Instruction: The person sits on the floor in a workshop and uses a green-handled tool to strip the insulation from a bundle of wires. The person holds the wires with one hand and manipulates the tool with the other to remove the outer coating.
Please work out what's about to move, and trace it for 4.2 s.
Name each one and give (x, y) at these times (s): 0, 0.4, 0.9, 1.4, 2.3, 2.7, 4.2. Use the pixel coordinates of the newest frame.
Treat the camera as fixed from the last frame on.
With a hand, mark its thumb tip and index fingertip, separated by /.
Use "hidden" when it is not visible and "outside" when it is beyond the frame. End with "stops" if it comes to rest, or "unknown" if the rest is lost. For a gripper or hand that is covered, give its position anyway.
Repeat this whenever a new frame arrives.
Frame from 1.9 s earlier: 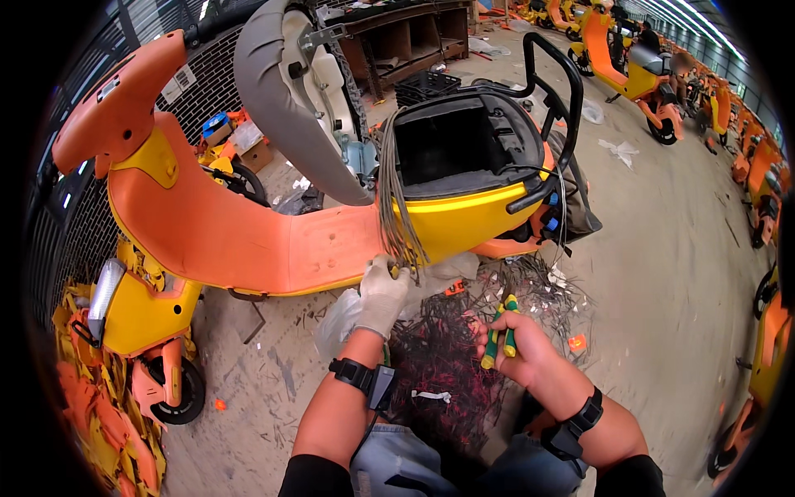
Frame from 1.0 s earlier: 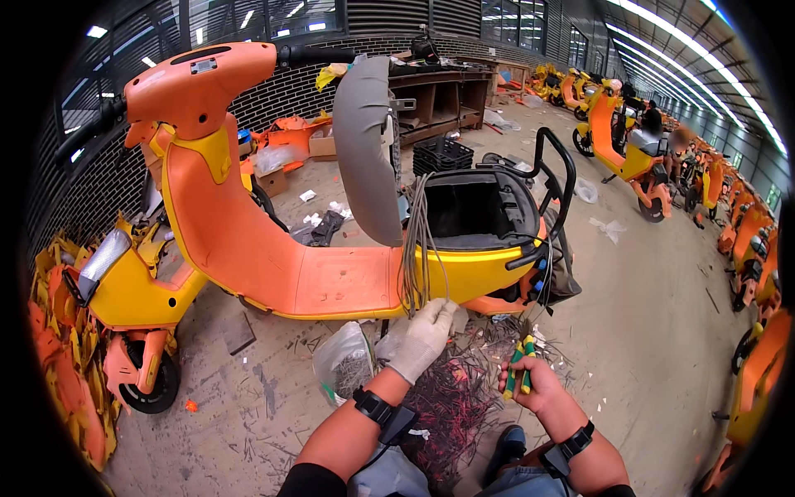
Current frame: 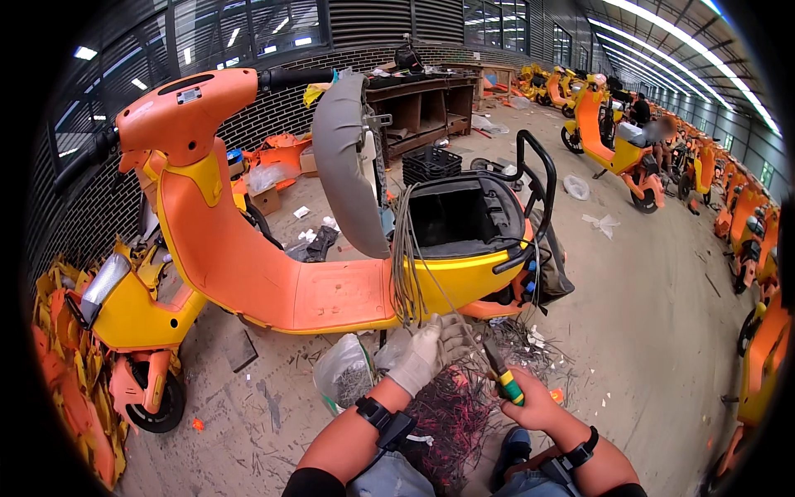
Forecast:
green and yellow handled pliers: (506, 379) (498, 440) (559, 429) (557, 428) (562, 432) (566, 429) (489, 372)
single thin grey wire: (442, 294) (435, 313) (458, 360) (475, 377) (459, 383) (465, 392) (462, 368)
left hand: (437, 315)/(460, 318) (437, 317)/(450, 316) (444, 321)/(455, 322) (390, 302)/(408, 298) (351, 299)/(362, 292) (388, 310)/(396, 304) (448, 383)/(456, 366)
right hand: (504, 404)/(493, 376) (523, 441)/(508, 429) (575, 438)/(575, 431) (573, 440)/(572, 434) (573, 439)/(572, 437) (580, 437)/(578, 435) (467, 368)/(469, 367)

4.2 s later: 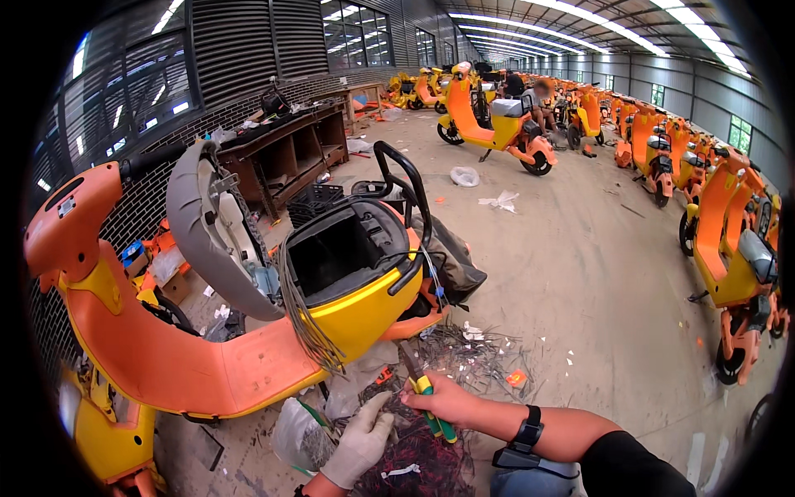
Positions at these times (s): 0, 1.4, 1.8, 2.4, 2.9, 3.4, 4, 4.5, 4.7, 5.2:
green and yellow handled pliers: (426, 391) (430, 378) (419, 383) (426, 389) (421, 387) (439, 375) (576, 276) (591, 263) (575, 353) (566, 396)
single thin grey wire: (397, 398) (401, 391) (396, 396) (397, 398) (398, 403) (394, 392) (485, 334) (488, 334) (476, 371) (477, 404)
left hand: (389, 417)/(390, 398) (403, 404)/(407, 402) (397, 408)/(397, 402) (394, 406)/(395, 403) (397, 410)/(397, 408) (370, 406)/(374, 409) (384, 398)/(384, 397) (364, 403)/(367, 402) (380, 401)/(381, 399) (400, 408)/(400, 402)
right hand: (401, 396)/(405, 393) (403, 386)/(407, 379) (396, 390)/(401, 384) (401, 396)/(403, 394) (401, 400)/(402, 391) (417, 387)/(419, 381) (561, 266)/(566, 268) (578, 252)/(583, 254) (559, 349)/(559, 347) (565, 414)/(554, 397)

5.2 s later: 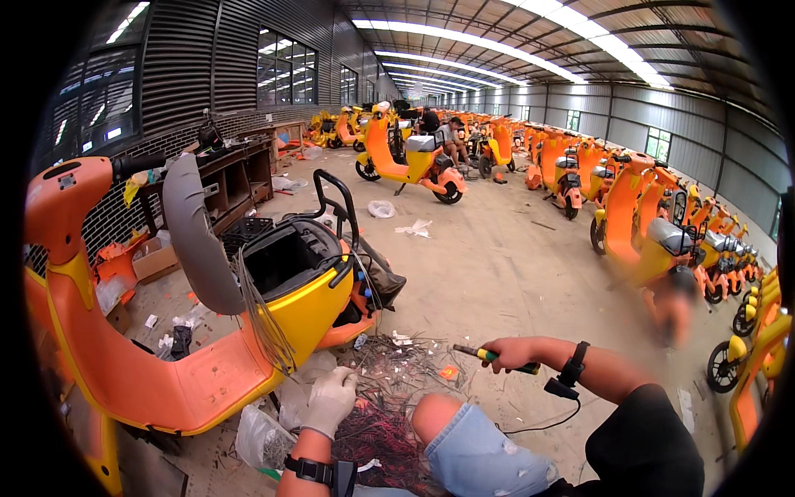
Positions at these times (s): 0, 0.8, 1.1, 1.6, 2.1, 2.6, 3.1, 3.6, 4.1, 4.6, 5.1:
green and yellow handled pliers: (492, 358) (418, 403) (432, 403) (433, 397) (439, 403) (448, 394) (411, 357) (371, 386) (393, 371) (393, 370) (378, 379)
single thin grey wire: (416, 369) (377, 389) (370, 395) (379, 394) (402, 393) (394, 390) (373, 371) (342, 385) (365, 373) (371, 377) (366, 390)
left hand: (353, 375)/(352, 374) (347, 379)/(343, 377) (315, 398)/(318, 399) (331, 400)/(331, 394) (379, 382)/(384, 382) (345, 404)/(350, 403) (344, 399)/(350, 402) (339, 393)/(345, 393) (367, 384)/(372, 388) (375, 384)/(379, 393) (370, 396)/(368, 401)
right hand: (495, 371)/(482, 362) (406, 409)/(404, 405) (419, 392)/(420, 393) (419, 392)/(419, 392) (422, 406)/(417, 402) (431, 382)/(432, 385) (392, 343)/(399, 350) (351, 374)/(345, 375) (370, 371)/(371, 367) (372, 375)/(382, 372) (367, 389)/(374, 382)

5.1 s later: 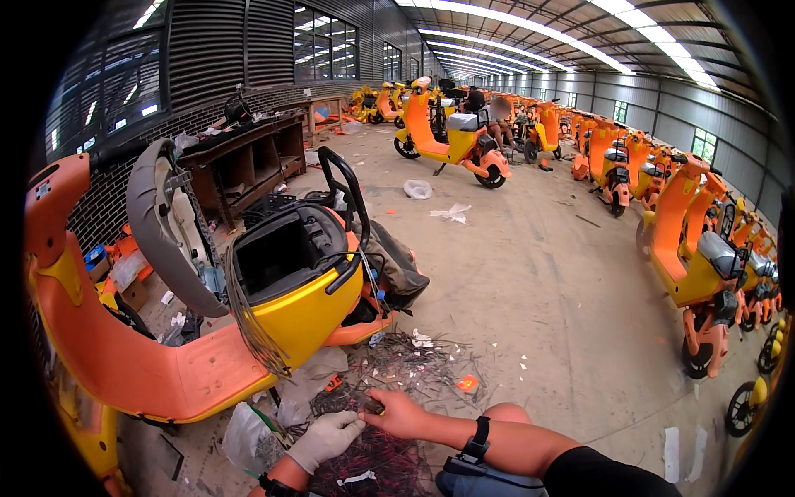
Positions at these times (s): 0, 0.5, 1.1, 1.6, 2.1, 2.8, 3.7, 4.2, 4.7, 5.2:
green and yellow handled pliers: (375, 406) (392, 412) (389, 410) (384, 406) (390, 402) (383, 406) (389, 404) (386, 406) (403, 381) (402, 408)
single thin grey wire: (360, 416) (368, 405) (359, 414) (360, 412) (364, 407) (359, 413) (361, 408) (363, 414) (372, 398) (352, 389)
left hand: (362, 424)/(361, 427) (366, 412)/(372, 418) (363, 422)/(365, 429) (362, 423)/(360, 423) (364, 421)/(367, 420) (360, 421)/(363, 418) (361, 418)/(368, 418) (361, 421)/(369, 426) (362, 417)/(371, 418) (336, 398)/(342, 398)
right hand: (360, 416)/(371, 409) (368, 402)/(376, 401) (360, 410)/(370, 406) (360, 410)/(368, 407) (364, 404)/(373, 402) (362, 414)/(368, 409) (364, 411)/(367, 403) (366, 416)/(369, 405) (377, 389)/(387, 382) (381, 403)/(376, 388)

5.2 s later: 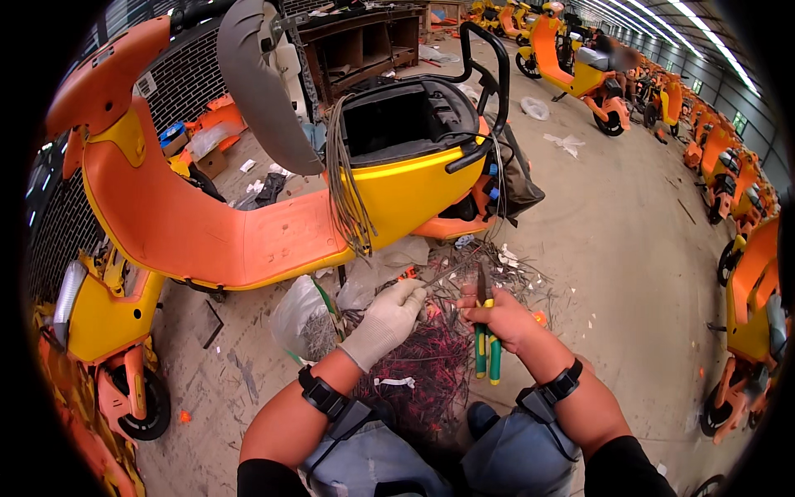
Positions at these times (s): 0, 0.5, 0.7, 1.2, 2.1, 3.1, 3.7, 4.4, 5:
green and yellow handled pliers: (486, 323) (472, 332) (475, 330) (469, 335) (449, 319) (459, 322) (459, 317) (459, 311) (465, 303)
single thin grey wire: (441, 286) (443, 302) (442, 295) (446, 307) (433, 292) (438, 301) (440, 302) (438, 298) (444, 290)
left hand: (421, 292)/(425, 293) (429, 307)/(431, 301) (430, 304)/(433, 296) (438, 318)/(443, 307) (439, 294)/(432, 289) (440, 313)/(434, 313) (437, 308)/(435, 306) (435, 304)/(432, 304) (437, 295)/(434, 290)
right hand: (467, 310)/(465, 292) (453, 333)/(446, 302) (458, 333)/(450, 305) (449, 332)/(445, 312) (439, 334)/(443, 303) (448, 342)/(450, 313) (440, 328)/(458, 311) (440, 321)/(454, 307) (446, 313)/(458, 300)

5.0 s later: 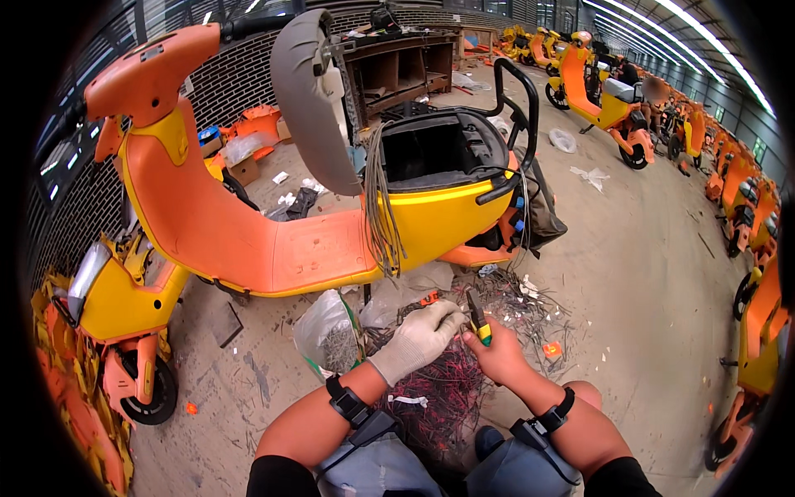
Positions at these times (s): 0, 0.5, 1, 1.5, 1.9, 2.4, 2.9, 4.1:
green and yellow handled pliers: (482, 328) (491, 326) (526, 333) (529, 330) (517, 332) (493, 321) (472, 317) (486, 342)
bundle of grey wires: (379, 205) (379, 205) (369, 196) (372, 201) (384, 186) (387, 206) stops
left hand: (457, 319)/(455, 314) (403, 274)/(388, 267) (395, 228)/(353, 217) (384, 220)/(371, 220) (401, 211)/(390, 210) (395, 221)/(378, 211) (456, 308)/(450, 301) (469, 330)/(470, 335)
right hand: (464, 336)/(476, 325) (474, 331)/(484, 322) (508, 341)/(515, 334) (516, 335)/(519, 333) (501, 337)/(506, 333) (482, 326)/(490, 319) (465, 324)/(475, 319) (463, 350)/(474, 335)

